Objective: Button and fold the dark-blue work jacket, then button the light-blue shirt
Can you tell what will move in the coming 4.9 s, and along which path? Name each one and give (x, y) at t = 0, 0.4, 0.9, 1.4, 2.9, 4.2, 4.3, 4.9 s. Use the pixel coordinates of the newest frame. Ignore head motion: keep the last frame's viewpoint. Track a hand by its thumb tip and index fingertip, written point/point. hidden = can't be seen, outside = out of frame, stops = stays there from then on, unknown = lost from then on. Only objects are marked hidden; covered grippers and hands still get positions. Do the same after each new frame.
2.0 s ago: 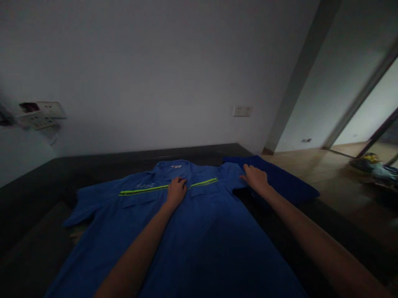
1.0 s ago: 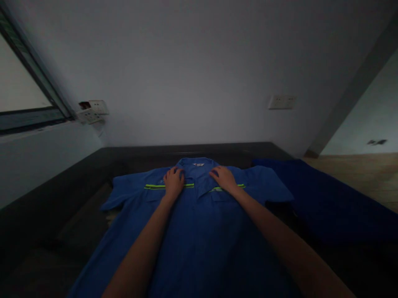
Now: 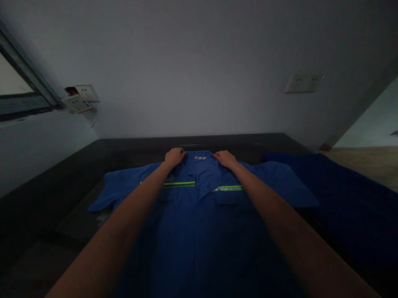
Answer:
light-blue shirt with neon stripe: (196, 228) (198, 234) (198, 237) (199, 233) (198, 239) stops
left hand: (185, 152)/(184, 152) (189, 182)/(191, 179) (190, 185)/(190, 180) (191, 181)/(190, 180) (194, 181)/(195, 180) stops
right hand: (214, 154)/(215, 157) (218, 178)/(213, 177) (209, 180)/(204, 176) (204, 179)/(197, 177) (202, 177)/(198, 176) (199, 181)/(193, 178) stops

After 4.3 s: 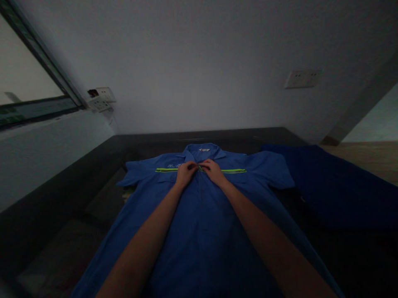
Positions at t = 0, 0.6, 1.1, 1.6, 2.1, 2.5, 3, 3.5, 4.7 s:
right hand: (202, 167)/(197, 166) (202, 167)/(200, 166) (202, 168)/(200, 166) (201, 168)/(200, 167) (202, 166)/(202, 167) (202, 167)/(202, 166) (202, 165)/(202, 165) (202, 165)/(201, 166) (207, 174)/(207, 168)

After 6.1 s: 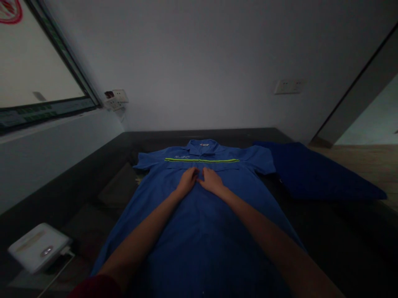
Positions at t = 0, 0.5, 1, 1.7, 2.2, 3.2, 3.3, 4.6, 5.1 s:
right hand: (198, 180)/(201, 174) (208, 178)/(206, 172) (209, 173)/(206, 171) (206, 173)/(202, 171) (204, 172)/(201, 175) (203, 173)/(202, 172) (202, 173)/(202, 173) (203, 171)/(203, 172) (203, 170)/(204, 171)

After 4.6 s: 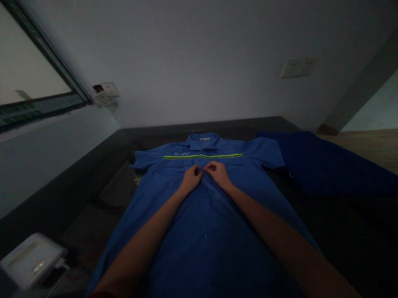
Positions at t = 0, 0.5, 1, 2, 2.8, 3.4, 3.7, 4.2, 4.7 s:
left hand: (202, 172)/(201, 174) (204, 172)/(200, 174) (202, 171)/(200, 174) (201, 174)/(199, 163) (202, 174)/(204, 164) (205, 172)/(205, 163) (204, 171)/(204, 162) (205, 197)/(208, 194) (208, 199)/(208, 195)
right hand: (205, 169)/(205, 170) (204, 167)/(207, 168) (205, 167)/(206, 168) (207, 171)/(207, 162) (260, 166)/(266, 159) (262, 162)/(258, 157) (261, 160)/(260, 151) (213, 204)/(216, 196) (216, 203)/(220, 197)

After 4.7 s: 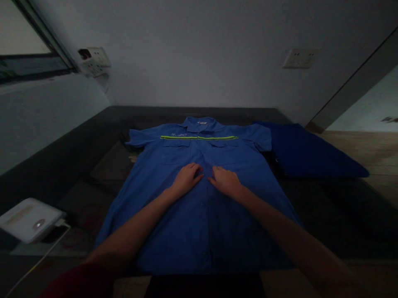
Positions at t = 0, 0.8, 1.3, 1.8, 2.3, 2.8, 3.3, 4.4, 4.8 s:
right hand: (210, 179)/(213, 175) (210, 178)/(212, 174) (210, 174)/(209, 173) (205, 176)/(206, 172) (209, 169)/(208, 169) (209, 173)/(205, 171) (208, 173)/(204, 170) (204, 172)/(204, 173) (203, 172)/(205, 175)

